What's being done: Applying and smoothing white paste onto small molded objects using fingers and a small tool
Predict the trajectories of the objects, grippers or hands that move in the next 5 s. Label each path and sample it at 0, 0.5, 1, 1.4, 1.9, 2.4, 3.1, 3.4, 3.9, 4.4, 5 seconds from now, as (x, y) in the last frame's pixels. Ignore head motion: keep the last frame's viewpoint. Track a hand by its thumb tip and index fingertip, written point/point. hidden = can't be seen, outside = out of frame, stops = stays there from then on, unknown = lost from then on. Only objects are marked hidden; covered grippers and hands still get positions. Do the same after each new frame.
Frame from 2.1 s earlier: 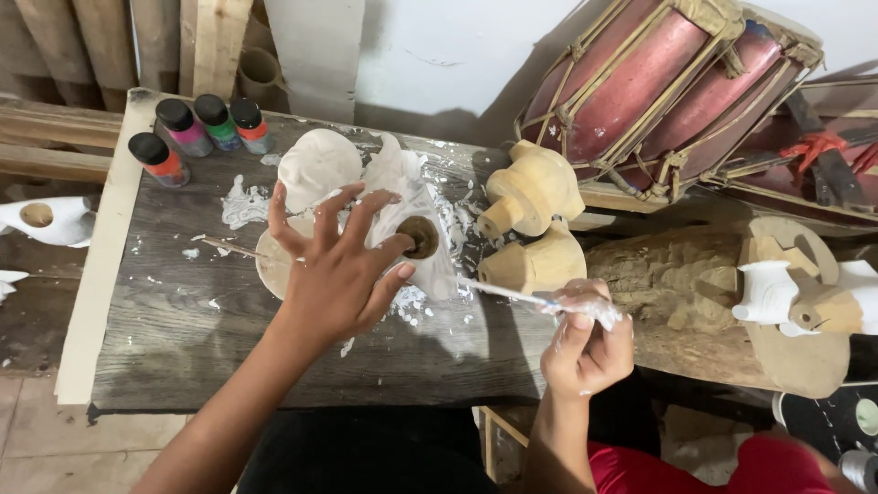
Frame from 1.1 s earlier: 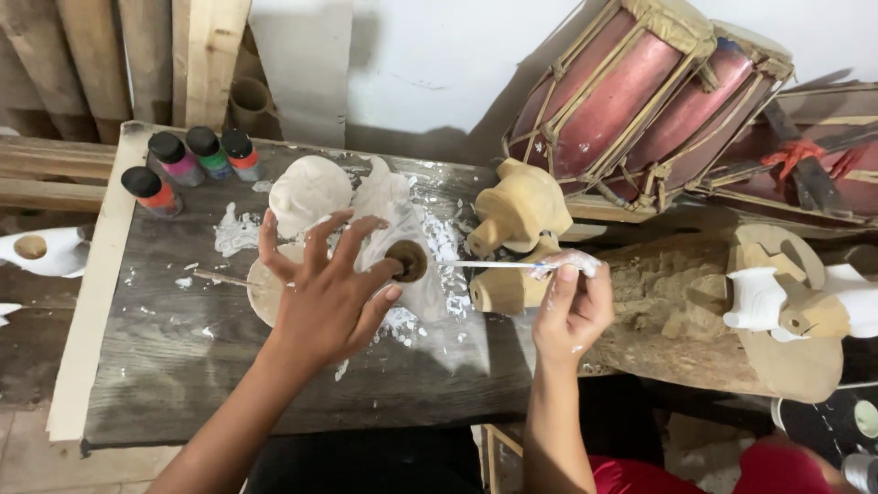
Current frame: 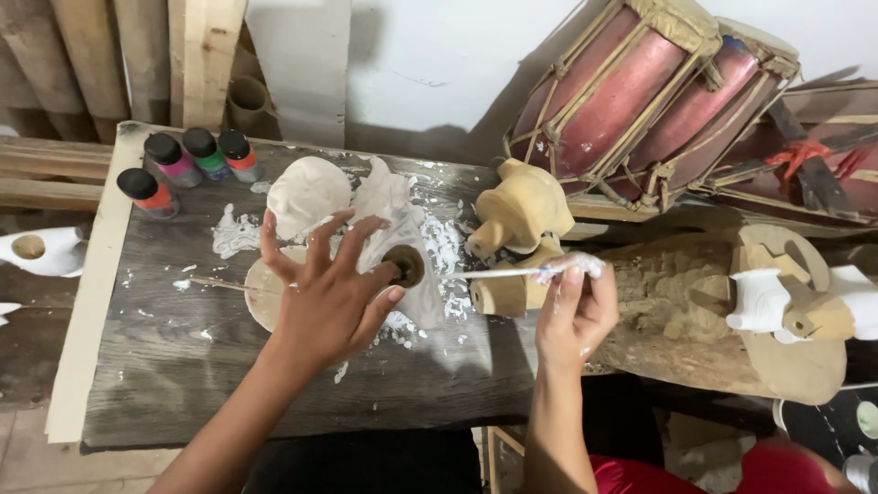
thin paste-covered paintbrush: (521, 272) (483, 202) (497, 238) (481, 205) (486, 234) (463, 197) (493, 220) (489, 221) (470, 236) (455, 208) (464, 202)
left hand: (398, 291)/(387, 288) (403, 290)/(385, 288) (404, 289)/(388, 286) (402, 290)/(386, 285) (405, 288)/(388, 283) (397, 295)/(393, 275) (390, 300)/(392, 270) (347, 306)/(371, 262) (302, 314)/(335, 271) (306, 318)/(336, 270) (313, 319)/(341, 271)
right hand: (575, 268)/(556, 266) (540, 194)/(523, 196) (551, 234)/(529, 233) (536, 194)/(517, 199) (547, 230)/(530, 225) (527, 186)/(511, 191) (549, 215)/(530, 217) (546, 217)/(529, 215) (530, 232)/(516, 228) (510, 197)/(494, 192) (523, 191)/(506, 196)

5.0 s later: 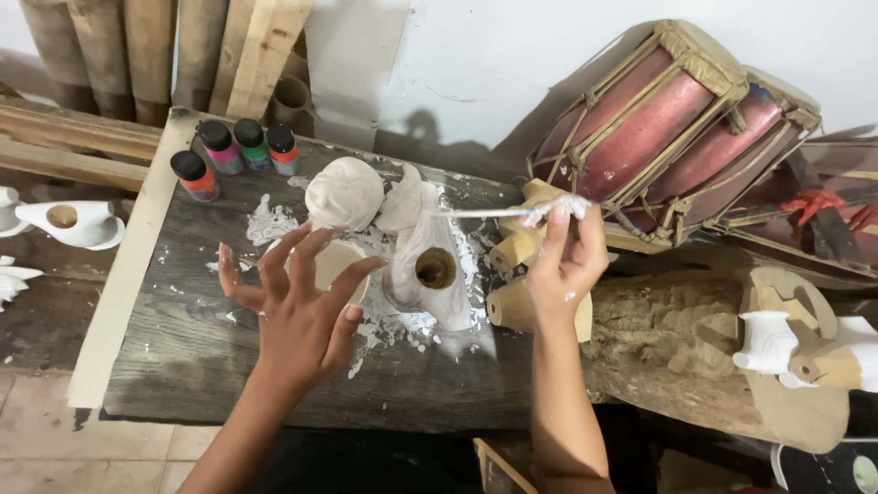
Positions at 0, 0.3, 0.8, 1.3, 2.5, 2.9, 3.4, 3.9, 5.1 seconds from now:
thin paste-covered paintbrush: (502, 213) (493, 248) (477, 272) (479, 282) (496, 301) (495, 312) (538, 320) (536, 312) (534, 262)
left hand: (354, 307)/(378, 266) (352, 302)/(380, 267) (353, 305)/(373, 272) (346, 307)/(373, 268) (358, 308)/(381, 267) (359, 304)/(381, 269) (377, 308)/(400, 267) (409, 288)/(423, 265) (417, 285)/(424, 270)
right hand: (560, 208)/(542, 212) (550, 249)/(540, 253) (518, 280)/(508, 280) (526, 289)/(514, 296) (548, 322)/(540, 312) (542, 322)/(532, 317) (590, 319)/(571, 316) (589, 306)/(568, 305) (588, 254)/(570, 260)

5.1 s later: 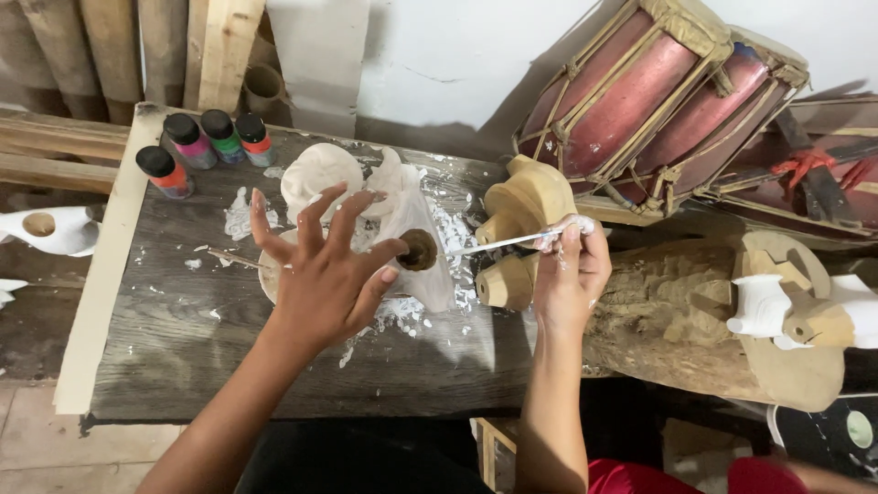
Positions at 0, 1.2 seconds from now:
thin paste-covered paintbrush: (517, 239) (513, 324)
left hand: (394, 269)/(404, 254) (423, 271)/(404, 265)
right hand: (572, 227)/(554, 234) (559, 333)/(550, 325)

